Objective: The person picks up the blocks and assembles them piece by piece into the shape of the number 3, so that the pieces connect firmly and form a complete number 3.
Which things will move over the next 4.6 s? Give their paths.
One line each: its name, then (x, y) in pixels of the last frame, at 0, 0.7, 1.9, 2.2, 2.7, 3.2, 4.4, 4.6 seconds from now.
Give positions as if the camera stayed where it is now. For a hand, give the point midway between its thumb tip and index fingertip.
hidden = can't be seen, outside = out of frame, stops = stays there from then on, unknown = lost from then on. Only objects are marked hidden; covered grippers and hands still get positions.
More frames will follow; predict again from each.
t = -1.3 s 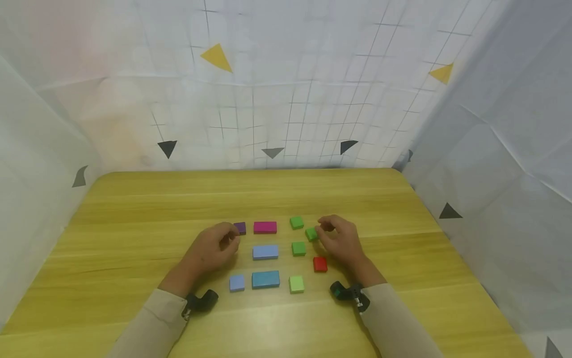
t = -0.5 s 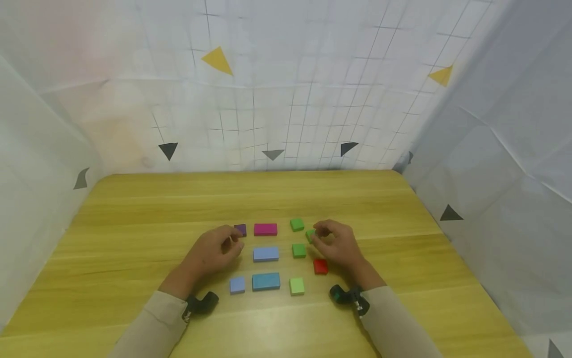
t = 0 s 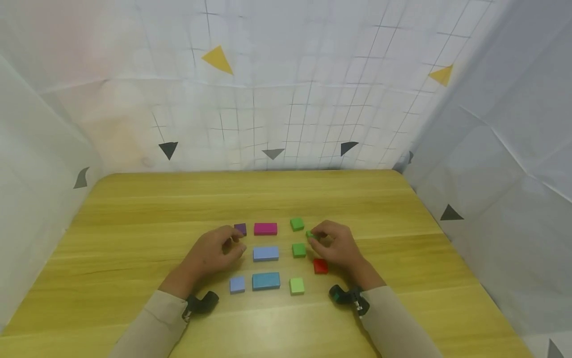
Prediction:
left hand: (249, 244) (253, 248) (255, 250) (257, 252) stops
right hand: (317, 238) (313, 241) (308, 245) (306, 250) (305, 253) stops

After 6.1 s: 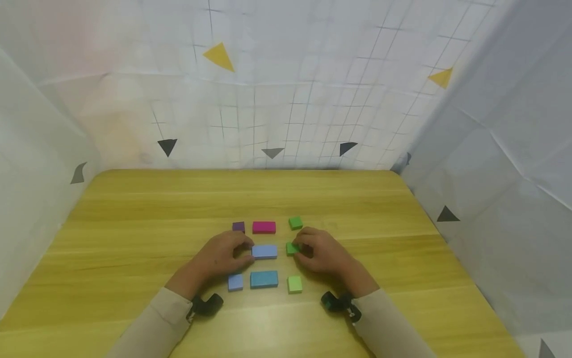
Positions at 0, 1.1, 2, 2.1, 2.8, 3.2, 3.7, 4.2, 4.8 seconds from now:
right hand: (299, 252) (298, 253) (294, 253) (294, 253) (293, 253) (292, 253) (296, 247) (309, 235) (316, 234)

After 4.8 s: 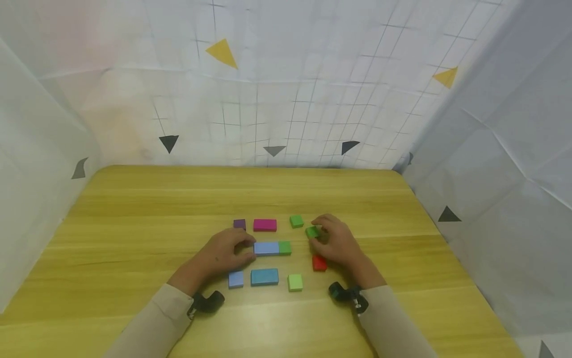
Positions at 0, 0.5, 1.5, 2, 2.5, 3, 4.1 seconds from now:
green square block: (313, 232) (312, 234) (307, 237) (304, 238) (303, 237) (301, 238) (295, 237)
right hand: (317, 233) (318, 235) (318, 237) (315, 239) (312, 239) (310, 241) (305, 242)

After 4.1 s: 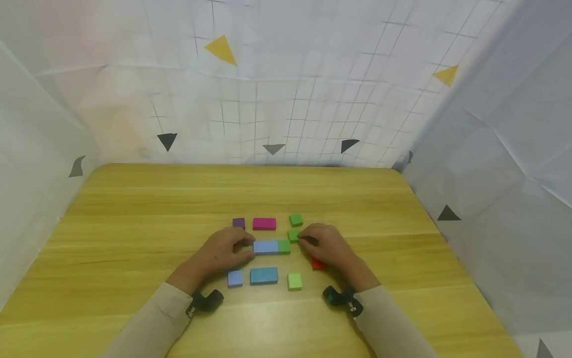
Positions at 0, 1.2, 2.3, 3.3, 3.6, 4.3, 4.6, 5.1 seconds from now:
right hand: (305, 241) (302, 238) (300, 238) (302, 237) (307, 240) (316, 254) (320, 260) (317, 263)

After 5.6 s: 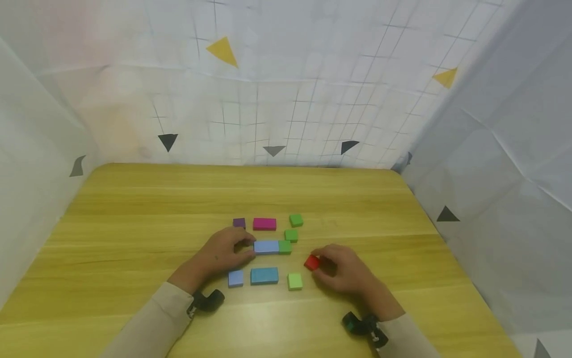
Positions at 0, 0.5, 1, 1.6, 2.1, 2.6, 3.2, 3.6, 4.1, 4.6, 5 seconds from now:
red square block: (312, 263) (312, 266) (305, 267) (300, 264) (298, 263) stops
right hand: (319, 265) (321, 266) (315, 269) (310, 269) (308, 267) stops

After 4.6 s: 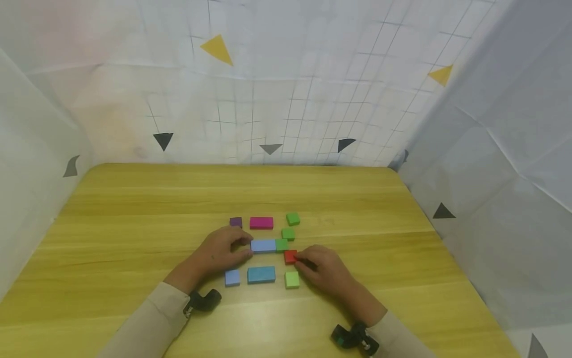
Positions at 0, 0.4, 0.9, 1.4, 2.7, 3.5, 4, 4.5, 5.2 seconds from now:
right hand: (300, 262) (300, 261) (300, 261) (302, 261) (298, 267) (300, 261) (300, 261) (297, 281) (299, 283)

